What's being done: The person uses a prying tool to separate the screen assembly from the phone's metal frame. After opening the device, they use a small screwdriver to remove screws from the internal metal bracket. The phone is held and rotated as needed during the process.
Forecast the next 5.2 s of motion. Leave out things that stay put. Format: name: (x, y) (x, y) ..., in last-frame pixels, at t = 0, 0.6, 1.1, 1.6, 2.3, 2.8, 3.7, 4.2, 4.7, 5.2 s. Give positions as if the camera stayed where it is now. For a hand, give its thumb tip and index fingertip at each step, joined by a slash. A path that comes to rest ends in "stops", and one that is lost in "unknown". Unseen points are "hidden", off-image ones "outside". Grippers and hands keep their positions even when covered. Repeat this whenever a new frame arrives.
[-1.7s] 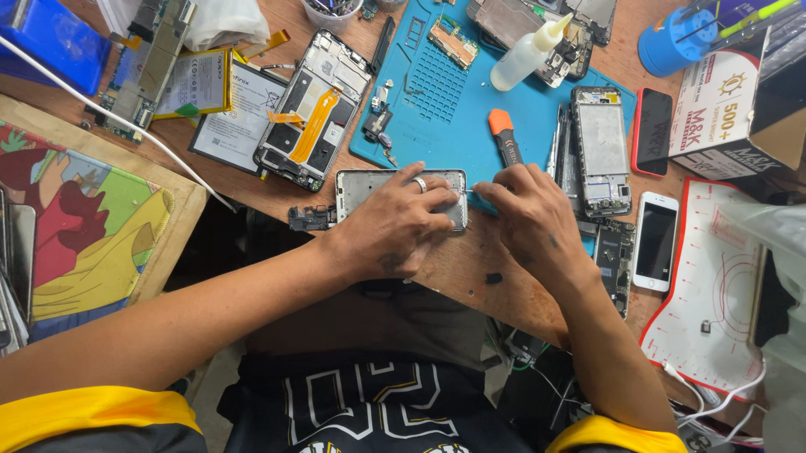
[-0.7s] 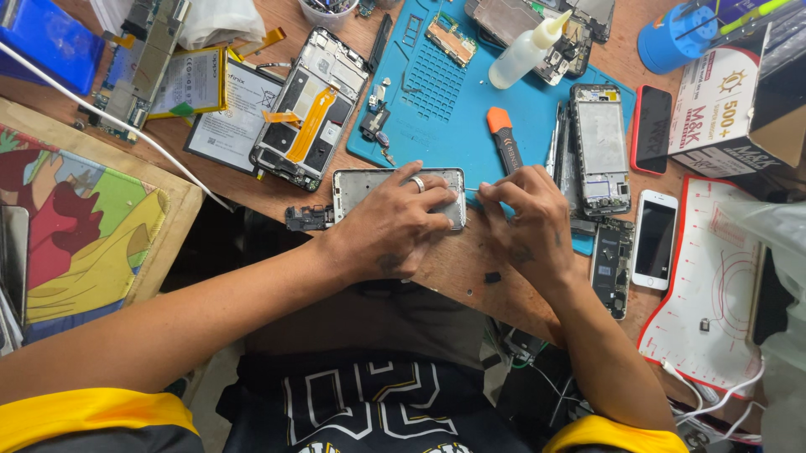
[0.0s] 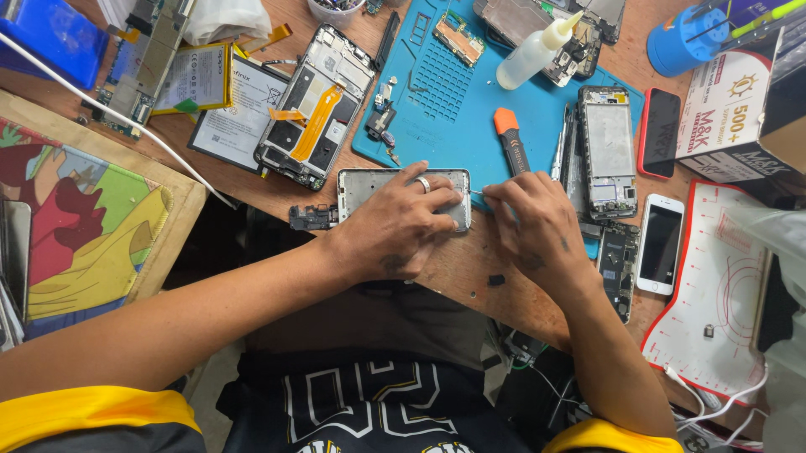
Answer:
thin metal prying tool: (497, 196) (497, 196) (498, 192) (498, 191) (497, 189) (502, 204) (473, 228) (487, 235) (488, 247) (492, 225)
left hand: (436, 237)/(451, 230) (436, 237)/(448, 230) (430, 241)/(451, 229) (437, 238)/(451, 230) (436, 238)/(449, 231) (433, 243)/(449, 231) (433, 235)/(460, 223) (457, 238)/(468, 222) (463, 254)/(458, 247) (450, 253)/(454, 245)
right hand: (492, 205)/(490, 192) (488, 199)/(488, 188) (492, 198)/(491, 186) (484, 191)/(492, 181) (486, 194)/(484, 182) (489, 201)/(489, 174) (477, 237)/(465, 218) (476, 248)/(475, 234) (477, 258)/(475, 249) (488, 236)/(486, 224)

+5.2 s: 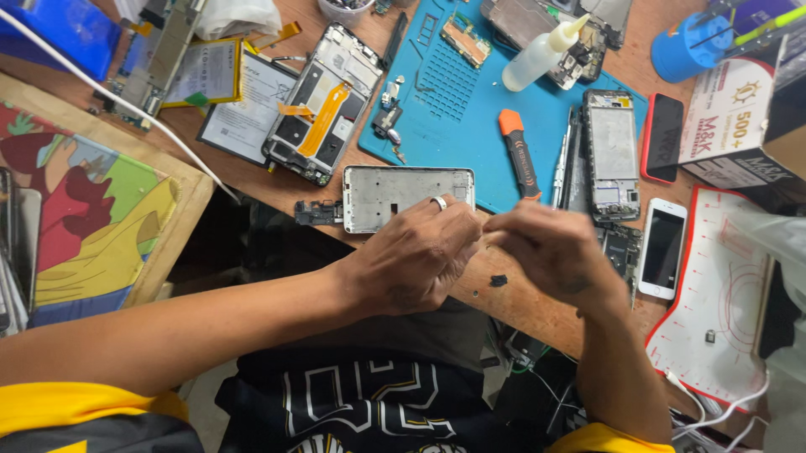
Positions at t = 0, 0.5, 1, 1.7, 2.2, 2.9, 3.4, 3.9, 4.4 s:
silver metal phone frame: (409, 200) (410, 199) (413, 207) (410, 208) (409, 209) (408, 209) (405, 205) (408, 219) (405, 224)
thin metal prying tool: (499, 224) (504, 203) (501, 211) (495, 208) (494, 208) (496, 199) (493, 186) (493, 214) (485, 215)
left hand: (457, 251)/(461, 243) (453, 235)/(459, 187) (455, 243)/(455, 167) (452, 241)/(449, 169) (453, 243)/(445, 175) (452, 241)/(451, 166) (449, 243)/(453, 167) (456, 238)/(435, 177) (455, 237)/(431, 179)
right hand: (494, 235)/(493, 223) (497, 209)/(492, 180) (488, 214)/(482, 186) (483, 209)/(476, 184) (482, 208)/(473, 185) (486, 205)/(476, 180) (493, 191)/(488, 178) (476, 215)/(473, 192) (473, 221)/(467, 192)

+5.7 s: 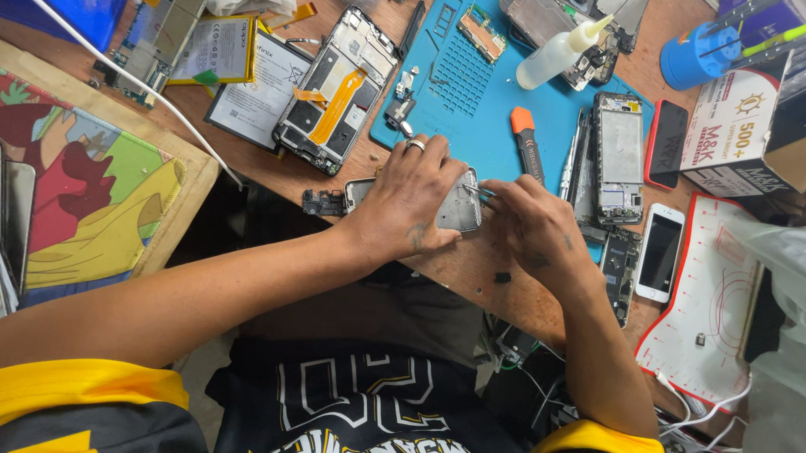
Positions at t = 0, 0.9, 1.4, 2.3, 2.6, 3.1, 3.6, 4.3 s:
thin metal prying tool: (491, 195) (496, 215) (498, 220) (496, 199) (500, 196) stops
left hand: (452, 239)/(457, 171) (457, 244)/(442, 181) (457, 244)/(442, 182) (456, 242)/(447, 177) (452, 243)/(453, 177) (451, 246)/(464, 175) stops
right hand: (498, 207)/(485, 181) (492, 225)/(482, 193) (487, 224)/(478, 194) (495, 214)/(487, 186) (499, 207)/(497, 185) (506, 212)/(507, 196) (504, 214)/(507, 191) (510, 205)/(505, 192)

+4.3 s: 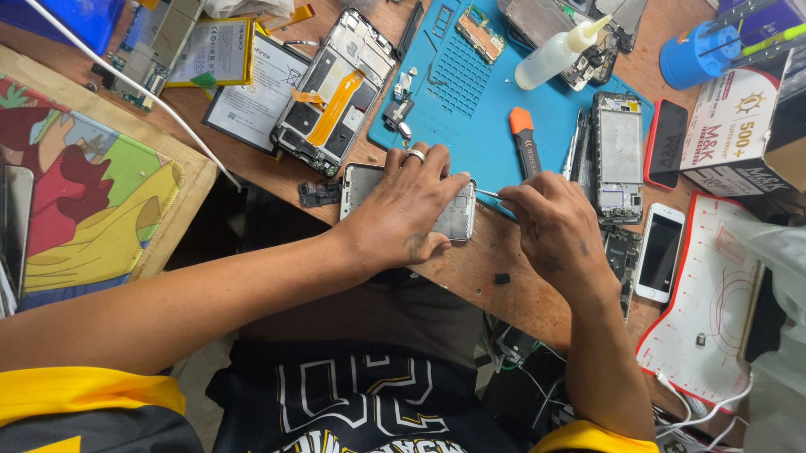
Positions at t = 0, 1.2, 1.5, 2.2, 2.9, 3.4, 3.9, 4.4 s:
silver metal phone frame: (408, 203) (407, 209) (407, 221) stops
thin metal prying tool: (500, 196) (498, 210) (493, 217) (491, 213) (490, 212) (493, 193) stops
left hand: (447, 250)/(462, 176) (451, 250)/(451, 184) (451, 249)/(444, 183) (450, 249)/(446, 181) (451, 249)/(445, 182) (450, 248)/(452, 178) (449, 250)/(449, 178) (449, 251)/(445, 185)
right hand: (507, 205)/(503, 192) (497, 226)/(494, 195) (487, 225)/(477, 197) (485, 223)/(474, 188) (478, 214)/(469, 180) (497, 204)/(488, 188) (494, 208)/(490, 187) (497, 213)/(480, 188)

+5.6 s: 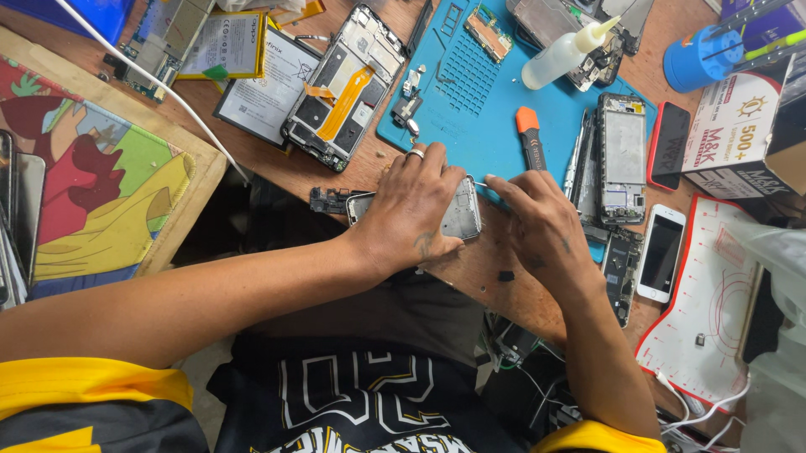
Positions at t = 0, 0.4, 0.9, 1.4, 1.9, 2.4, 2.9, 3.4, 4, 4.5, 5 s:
silver metal phone frame: (414, 215) (414, 214) (415, 211) (414, 210) (424, 200) (439, 210) (432, 189) (406, 198) stops
thin metal prying tool: (496, 190) (500, 193) (505, 195) (512, 194) (514, 196) (521, 212) (518, 231) (505, 192) (496, 194) stops
left hand: (458, 245)/(454, 182) (457, 246)/(459, 177) (458, 247)/(462, 175) (456, 246)/(462, 174) (473, 235)/(475, 147) (477, 201)/(464, 172) (464, 168)/(451, 154) (437, 177)/(426, 164) (436, 177)/(433, 151) stops
right hand: (507, 211)/(490, 178) (506, 202)/(498, 186) (507, 211)/(503, 192) (510, 200)/(510, 185) (501, 205)/(501, 210) (514, 201)/(519, 205) (523, 234)/(517, 236) (504, 199)/(501, 186) (498, 201)/(489, 187) (502, 201)/(491, 190) (497, 214)/(487, 188)

